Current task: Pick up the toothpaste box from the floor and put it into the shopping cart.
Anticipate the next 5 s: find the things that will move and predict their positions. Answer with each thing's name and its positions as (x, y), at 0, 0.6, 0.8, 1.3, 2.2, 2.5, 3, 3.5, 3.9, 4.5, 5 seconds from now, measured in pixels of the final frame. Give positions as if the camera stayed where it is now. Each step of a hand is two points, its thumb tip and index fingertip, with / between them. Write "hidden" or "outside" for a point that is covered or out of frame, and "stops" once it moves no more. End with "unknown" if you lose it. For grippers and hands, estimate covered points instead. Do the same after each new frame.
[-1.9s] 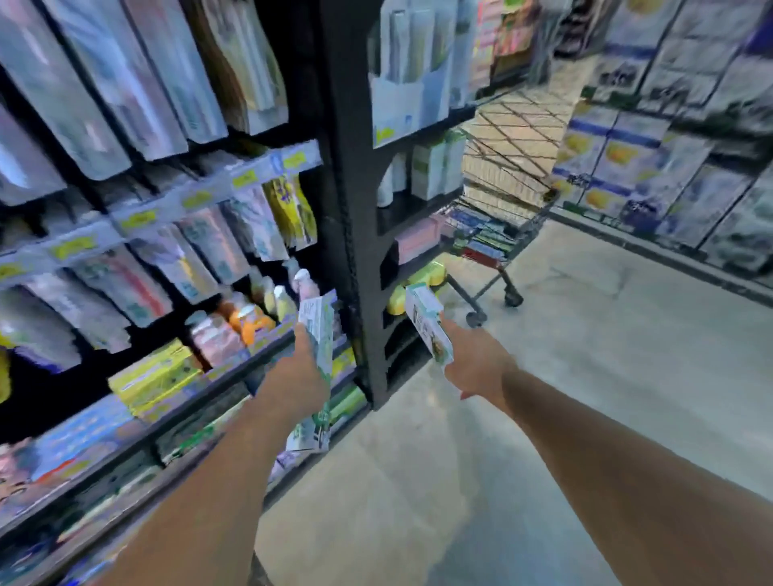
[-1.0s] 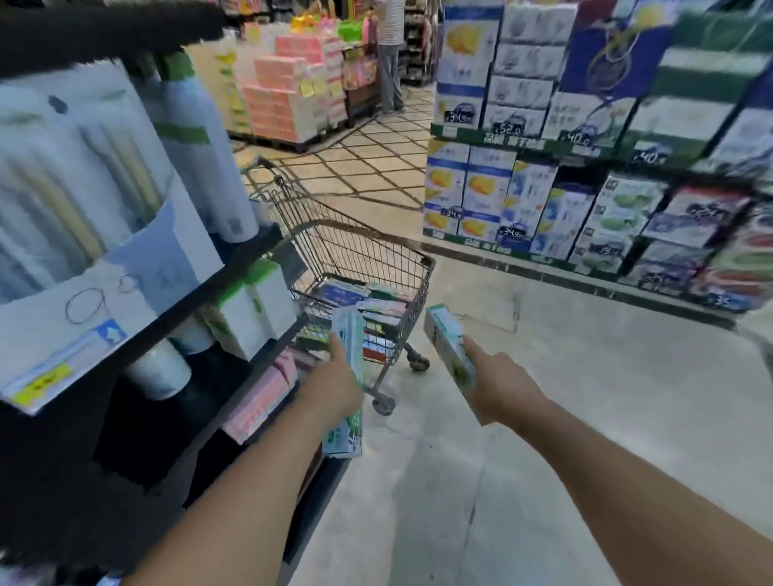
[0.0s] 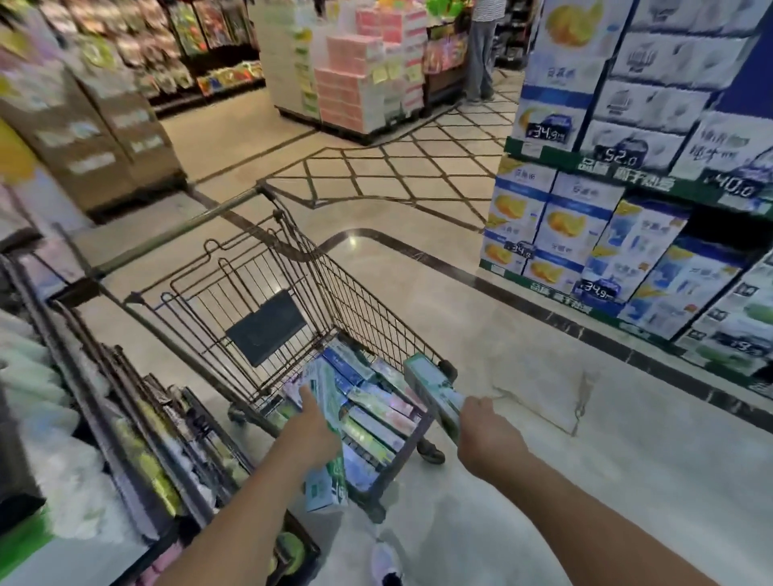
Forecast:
pale teal toothpaste box: (324, 433) (299, 364) (307, 361) (323, 378) (313, 376) (311, 376) (317, 369) (317, 369) (317, 369) hidden hidden
green and white toothpaste box: (435, 394) (352, 321) (345, 323) (338, 350) (319, 360) (317, 360) (315, 335) hidden hidden hidden hidden
left hand: (335, 443)/(299, 380) (308, 369)/(273, 335) (319, 368)/(280, 338) (338, 379)/(303, 364) (327, 390)/(312, 374) (326, 386)/(312, 376) (312, 353)/(286, 351) (284, 383)/(250, 381) outside unknown
right hand: (462, 438)/(469, 414) (380, 341)/(380, 332) (368, 341)/(369, 336) (357, 365)/(357, 357) (338, 382)/(332, 355) (334, 381)/(335, 367) (348, 334)/(334, 319) (326, 338)/(300, 326) (312, 525)/(260, 514) unknown

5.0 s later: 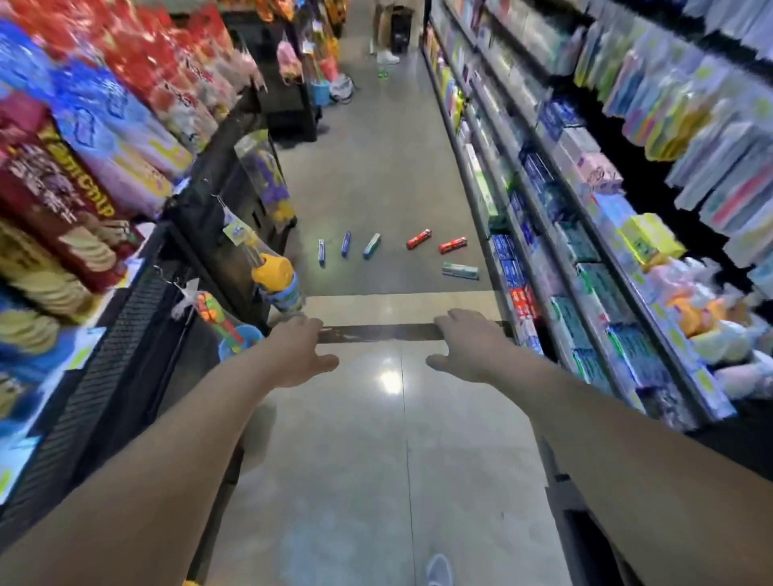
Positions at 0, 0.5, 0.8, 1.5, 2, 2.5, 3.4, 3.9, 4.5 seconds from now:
blue toothpaste box: (321, 251) (321, 251) (321, 251) (321, 251) (321, 251) (321, 251) (324, 251) (322, 209) (334, 100)
white, blue and orange toothpaste box: (372, 245) (372, 245) (372, 245) (372, 245) (372, 245) (372, 245) (371, 239) (367, 200) (378, 93)
left hand: (340, 363)/(324, 333) (308, 242)/(298, 228) (304, 189)/(296, 178) (322, 128)/(314, 124) (317, 136)/(312, 137) (326, 198)/(320, 196) (324, 247)/(319, 236) (324, 206)/(319, 193) (336, 95)/(334, 82)
right hand: (426, 358)/(438, 326) (377, 245)/(386, 228) (367, 193)/(375, 186) (364, 128)/(367, 124) (355, 135)/(358, 134) (359, 195)/(362, 192) (370, 243)/(371, 231) (368, 208)/(367, 191) (381, 99)/(384, 95)

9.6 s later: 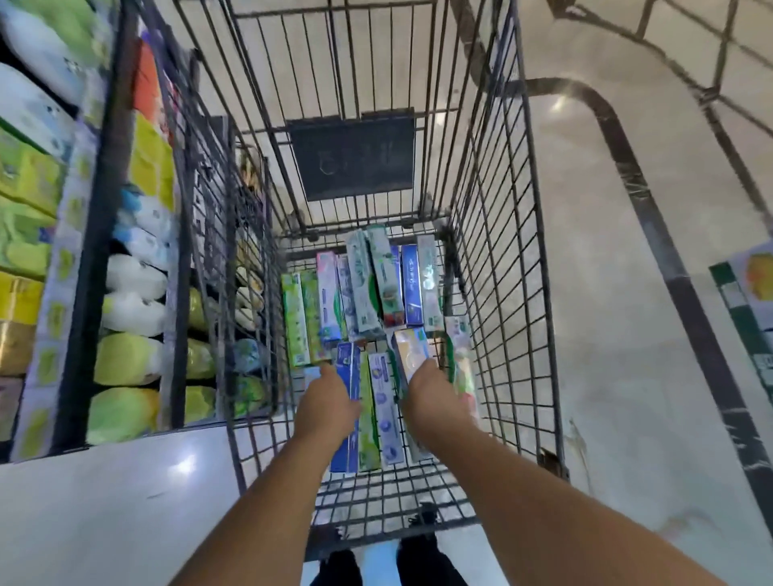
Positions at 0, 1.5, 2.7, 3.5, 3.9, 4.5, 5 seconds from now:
blue toothpaste box: (345, 406) (340, 463) hidden hidden hidden hidden hidden
white, blue and orange toothpaste box: (414, 366) (370, 442) hidden hidden hidden hidden hidden
left hand: (357, 398)/(319, 363) (306, 401)/(271, 319) unknown
right hand: (426, 400)/(436, 407) (420, 361)/(424, 283) unknown

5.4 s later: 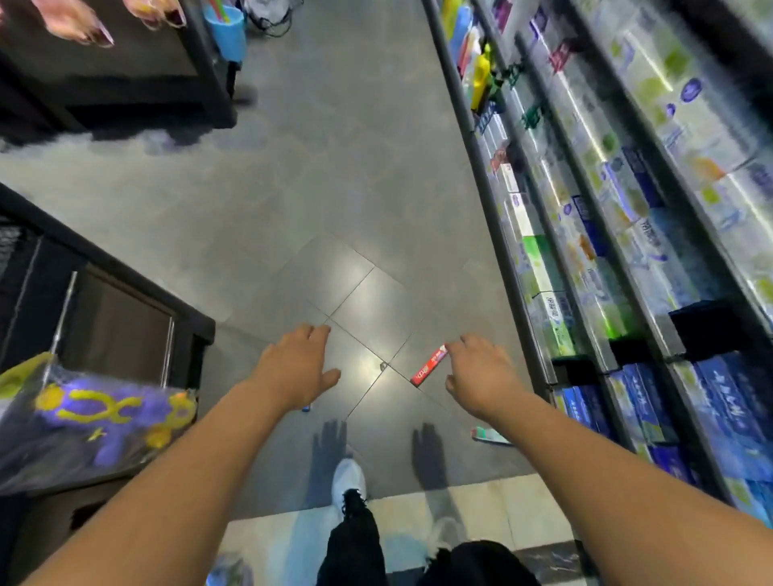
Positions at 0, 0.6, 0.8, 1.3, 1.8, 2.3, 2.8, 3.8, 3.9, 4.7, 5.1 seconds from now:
slim blue toothpaste box: (306, 406) (306, 406) (306, 406) (320, 374) (342, 364) (354, 283) (439, 257) hidden hidden hidden hidden
red toothpaste box: (430, 365) (430, 365) (430, 365) (428, 360) (425, 356) (470, 290) (572, 313) hidden hidden hidden hidden
left hand: (339, 369)/(326, 327) (329, 382)/(319, 358) (326, 388)/(317, 363) (318, 381)/(323, 355) (340, 373)/(343, 341) (355, 283)/(363, 231) (442, 259)/(485, 196) unknown
right hand: (447, 376)/(449, 350) (430, 370)/(437, 356) (425, 371)/(438, 357) (418, 371)/(433, 348) (423, 373)/(428, 342) (479, 327)/(476, 267) (582, 382)/(609, 296) unknown

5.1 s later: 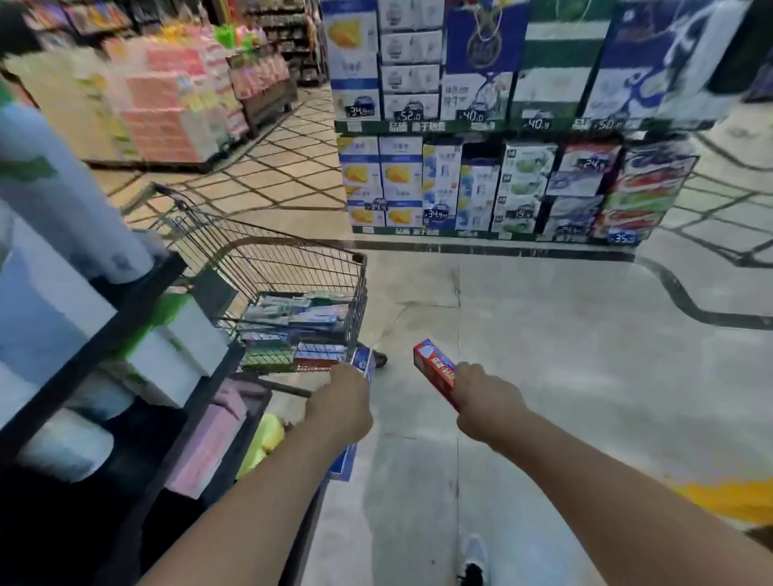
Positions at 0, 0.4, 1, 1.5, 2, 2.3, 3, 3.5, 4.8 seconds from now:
slim blue toothpaste box: (354, 413) (371, 315) (320, 242) (261, 238) (291, 298) (313, 337) (311, 334) (304, 277) hidden
red toothpaste box: (443, 376) (436, 270) (342, 208) (278, 217) (290, 264) (305, 297) (308, 305) (307, 267) hidden
left hand: (350, 409)/(343, 377) (372, 307)/(361, 293) (317, 237)/(304, 227) (273, 242)/(242, 238) (290, 296)/(262, 298) (312, 332)/(287, 339) (311, 325)/(294, 334) (283, 268)/(266, 280) (665, 553)/outside
right hand: (465, 409)/(462, 372) (457, 295)/(451, 272) (360, 226)/(355, 211) (301, 230)/(292, 221) (310, 268)/(299, 264) (321, 299)/(314, 297) (317, 307)/(313, 305) (304, 254)/(285, 254) (528, 501)/(519, 553)

